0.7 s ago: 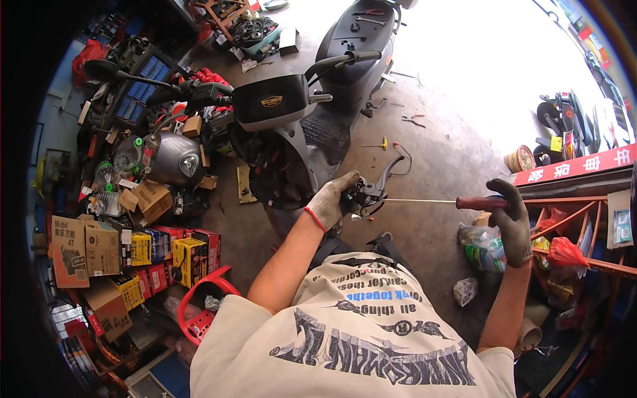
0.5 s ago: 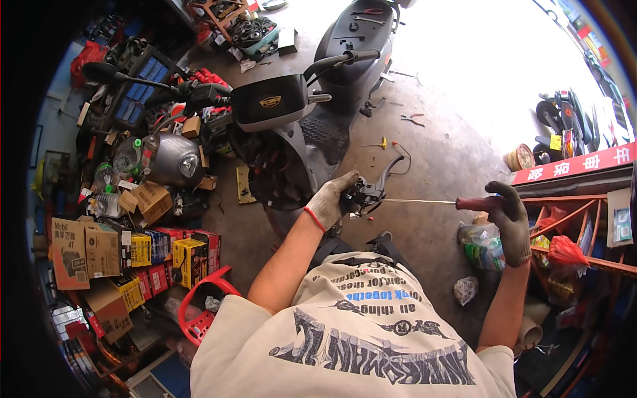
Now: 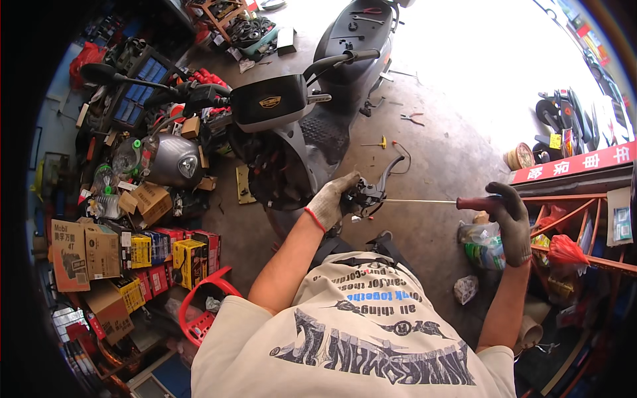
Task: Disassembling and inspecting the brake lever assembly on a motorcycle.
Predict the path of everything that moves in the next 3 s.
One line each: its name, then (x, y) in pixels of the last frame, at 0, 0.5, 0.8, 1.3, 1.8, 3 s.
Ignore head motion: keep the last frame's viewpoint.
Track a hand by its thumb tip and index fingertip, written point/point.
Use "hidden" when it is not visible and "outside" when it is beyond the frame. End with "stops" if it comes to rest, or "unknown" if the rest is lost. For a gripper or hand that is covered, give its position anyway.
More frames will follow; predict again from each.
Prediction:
long screwdriver with dark red handle: (448, 202) (446, 201) (445, 204) (447, 205) (449, 205) (448, 230)
black brake lever assembly: (370, 193) (369, 192) (369, 192) (369, 192) (371, 193) (383, 184)
left hand: (354, 175)/(360, 182) (354, 173)/(361, 182) (354, 173)/(360, 181) (354, 174)/(360, 181) (355, 174)/(361, 182) (371, 167)/(376, 171)
right hand: (499, 203)/(493, 186) (497, 205)/(491, 189) (496, 206)/(490, 191) (496, 216)/(491, 192) (500, 206)/(494, 194) (424, 173)/(421, 171)

